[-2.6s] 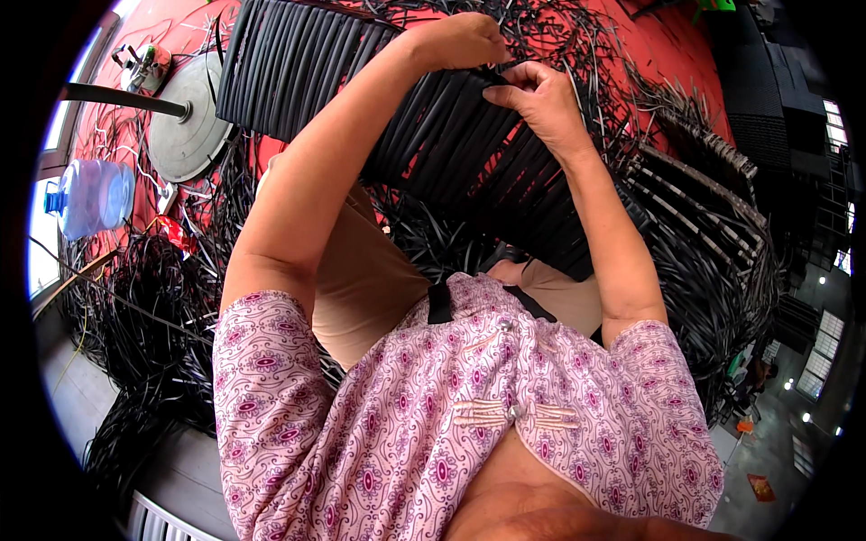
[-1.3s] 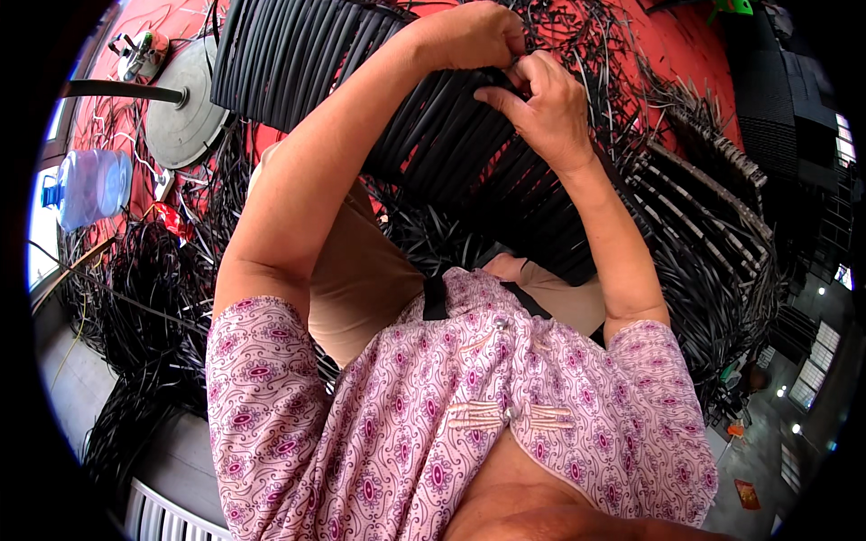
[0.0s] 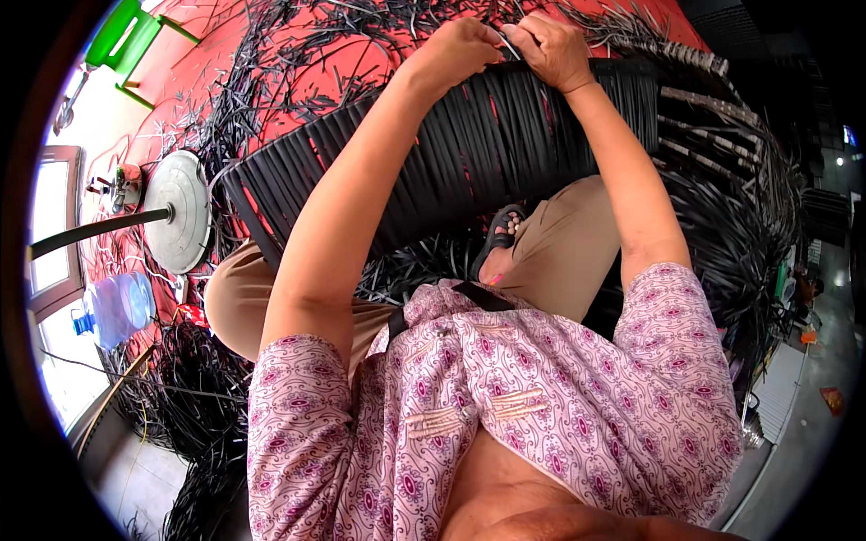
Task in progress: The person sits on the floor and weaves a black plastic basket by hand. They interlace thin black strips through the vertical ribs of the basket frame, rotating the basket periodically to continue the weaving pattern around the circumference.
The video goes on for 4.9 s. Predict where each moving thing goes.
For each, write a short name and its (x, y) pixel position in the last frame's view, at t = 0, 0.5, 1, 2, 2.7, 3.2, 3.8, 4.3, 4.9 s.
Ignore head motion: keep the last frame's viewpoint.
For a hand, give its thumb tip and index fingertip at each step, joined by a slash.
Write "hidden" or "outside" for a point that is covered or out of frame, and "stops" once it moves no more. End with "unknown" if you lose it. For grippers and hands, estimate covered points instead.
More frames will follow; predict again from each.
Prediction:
black woven plastic basket: (460, 151) (477, 183) (481, 196) (479, 207) (481, 225) (466, 212) (469, 218) (471, 225) (456, 218)
thin black plastic weaving strip: (509, 46) (524, 61) (487, 116) (493, 128) (511, 138) (455, 129) (448, 132) (460, 159) (410, 143)
left hand: (503, 55)/(501, 49) (497, 87)/(492, 76) (470, 123)/(471, 115) (492, 120)/(490, 117) (493, 144)/(509, 125) (436, 133)/(441, 115) (436, 135)/(442, 121) (441, 166)/(451, 158) (396, 142)/(403, 128)
right hand: (504, 34)/(521, 37) (529, 75)/(546, 80) (508, 116)/(506, 111) (503, 140)/(500, 132) (515, 148)/(514, 124) (475, 144)/(469, 128) (463, 156)/(461, 139) (464, 169)/(461, 141) (428, 174)/(427, 145)

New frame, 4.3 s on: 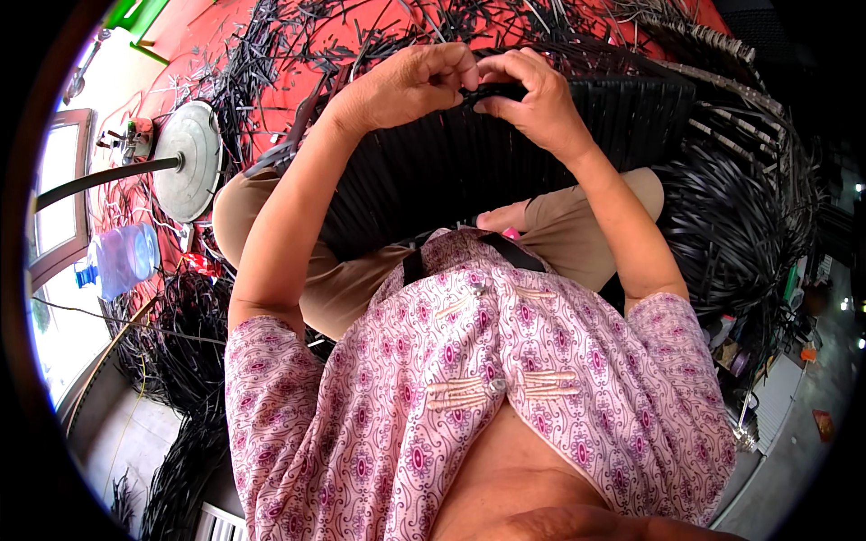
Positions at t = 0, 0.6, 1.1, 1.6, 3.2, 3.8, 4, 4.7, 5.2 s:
black woven plastic basket: (484, 160) (469, 152) (465, 157) (459, 158) (464, 153) (470, 154) (471, 159) stops
thin black plastic weaving strip: (476, 92) (427, 73) (429, 79) (427, 81) (436, 102) (437, 92) (437, 94) (438, 99) (352, 99)
left hand: (457, 96)/(467, 89) (411, 73)/(420, 61) (416, 82)/(422, 72) (412, 85)/(418, 76) (421, 115)/(433, 99) (419, 93)/(423, 68) (424, 94)/(433, 71) (430, 138)/(457, 120) (420, 160)/(442, 143)
right hand: (480, 105)/(479, 75) (442, 103)/(443, 74) (442, 87)/(445, 80) (446, 82)/(439, 75) (449, 106)/(451, 93) (441, 105)/(446, 89) (443, 107)/(446, 91) (456, 115)/(446, 97) (453, 118)/(451, 102)

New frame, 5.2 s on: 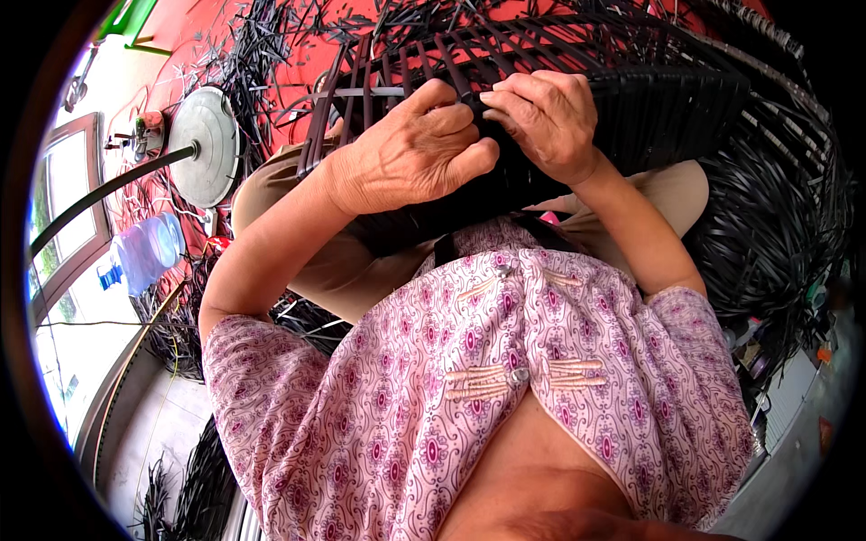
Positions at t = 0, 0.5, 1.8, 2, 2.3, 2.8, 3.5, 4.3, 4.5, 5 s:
black woven plastic basket: (521, 162) (513, 142) (500, 149) (503, 150) (504, 153) (523, 143) (483, 150) (472, 164) (467, 176) (474, 171)
thin black plastic weaving strip: (372, 92) (432, 80) (472, 66) (473, 72) (474, 88) (411, 80) (382, 70) (238, 182) (221, 217) (261, 183)
left hand: (456, 162)/(481, 145) (434, 97)/(435, 70) (459, 65)/(469, 53) (461, 80)/(477, 59) (433, 84)/(440, 40) (201, 529)/(121, 483) (338, 59)/(340, 69) (188, 163)/(185, 148) (175, 195)/(169, 185) (223, 199)/(211, 189)
right hand: (492, 110)/(491, 94) (488, 81)/(498, 76) (481, 82)/(489, 72) (488, 93)/(493, 81) (506, 103)/(503, 94) (593, 84)/(590, 69) (422, 124)/(415, 63) (439, 109)/(427, 71) (431, 112)/(423, 76) (378, 109)/(375, 98)

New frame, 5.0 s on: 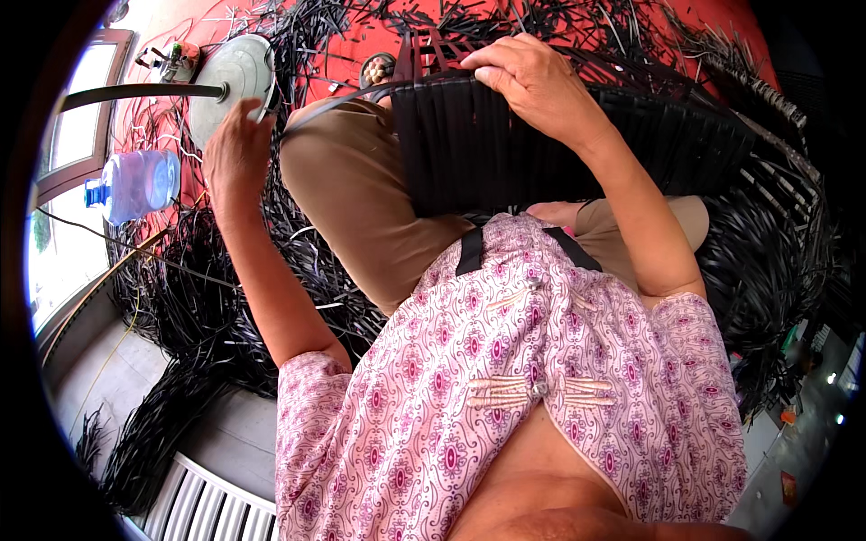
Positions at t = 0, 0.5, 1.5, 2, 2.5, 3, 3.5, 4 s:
black woven plastic basket: (548, 149) (551, 146) (538, 157) (540, 165) (557, 150) (565, 154) (573, 155) (569, 166)
thin black plastic weaving strip: (332, 105) (298, 117) (311, 134) (304, 137) (304, 139) (334, 154) (331, 120) (339, 116)
left hand: (275, 115)/(262, 104) (415, 68)/(409, 64) (419, 100)/(419, 86) (411, 91)/(407, 81) (405, 97)/(399, 80) (504, 79)/(513, 43) (506, 82)/(514, 55) (511, 96)/(524, 57)
right hand: (483, 71)/(479, 64) (469, 97)/(469, 70) (470, 103)/(480, 75) (467, 106)/(482, 88) (515, 100)/(518, 68) (511, 99)/(516, 59) (514, 106)/(513, 61) (523, 104)/(531, 73)

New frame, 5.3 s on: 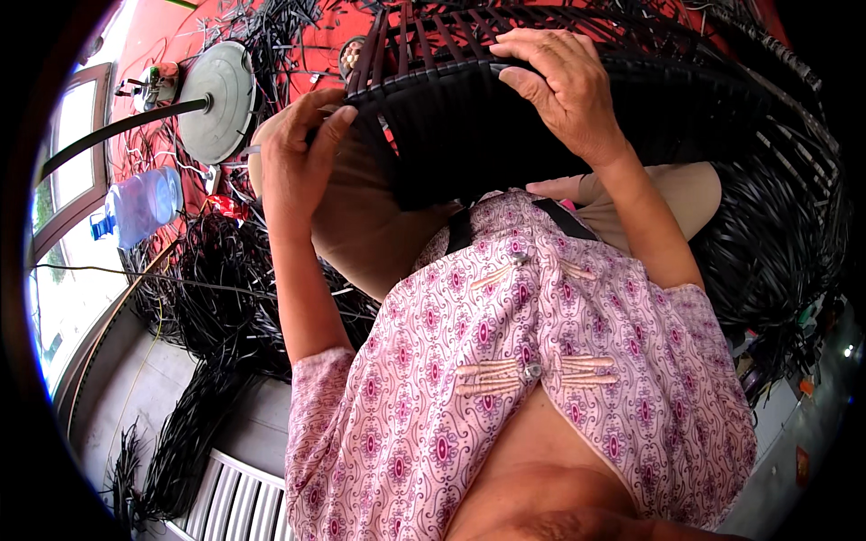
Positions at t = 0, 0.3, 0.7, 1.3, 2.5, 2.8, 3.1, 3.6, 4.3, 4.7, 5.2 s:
black woven plastic basket: (534, 133) (543, 140) (616, 98) (603, 62) (566, 65) (526, 81) (504, 92) (530, 103) (492, 85) (474, 75) (476, 86)
left hand: (350, 110)/(336, 98) (326, 107)/(320, 109) (366, 52)/(337, 28) outside/(358, 10) outside outside (429, 22)/outside (577, 99)/(587, 53) (531, 74)/(517, 15) (373, 44)/(342, 5) (376, 46)/(325, 12)
right hand: (501, 76)/(504, 52) (492, 75)/(502, 52) (482, 54)/(497, 36) (748, 105)/(755, 110) (712, 165)/(716, 163) (663, 180)/(666, 176) (639, 191)/(645, 185) (623, 197)/(648, 185) (630, 201)/(642, 186) (639, 201)/(647, 192) (691, 178)/(703, 163)

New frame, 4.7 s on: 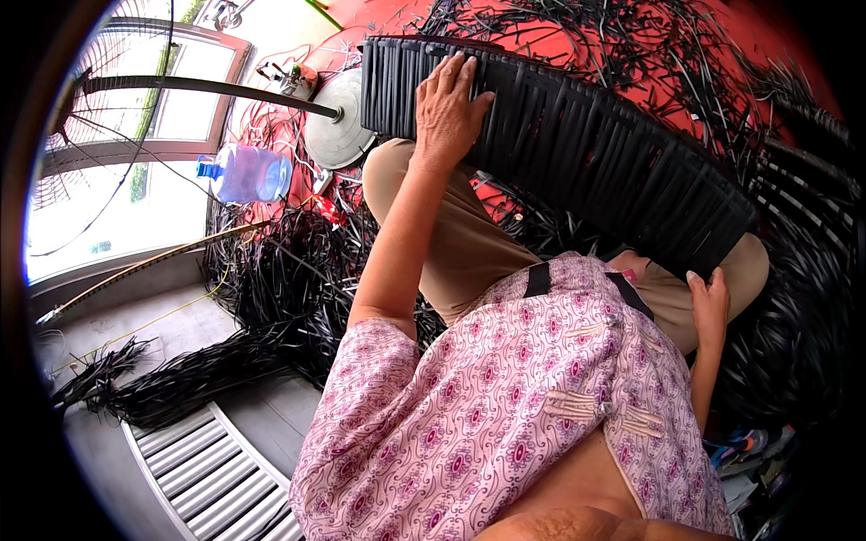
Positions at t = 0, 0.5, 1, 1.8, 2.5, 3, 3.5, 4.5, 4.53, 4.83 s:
black woven plastic basket: (562, 135) (559, 139) (566, 139) (607, 156) (610, 157) (621, 159) (582, 146) (560, 132) stops
thin black plastic weaving strip: hidden hidden hidden hidden (746, 217) (739, 243) (653, 224) (575, 120) (574, 120) (593, 135)
left hand: (490, 94)/(472, 59) (492, 96)/(459, 61) (483, 80)/(472, 49) (508, 103)/(511, 77) (589, 127)/(601, 108) (660, 183)/(682, 159) (626, 217)/(651, 190) (611, 229)/(624, 194) (611, 232)/(623, 195) (585, 177)/(581, 129)
right hand: (692, 273)/(702, 268) (734, 238)/(745, 223) (660, 153)/(672, 127) (693, 205)/(709, 187) (753, 227)/(760, 231) (748, 254)/(747, 258) (702, 297)/(705, 296) (695, 168)/(703, 168) stops

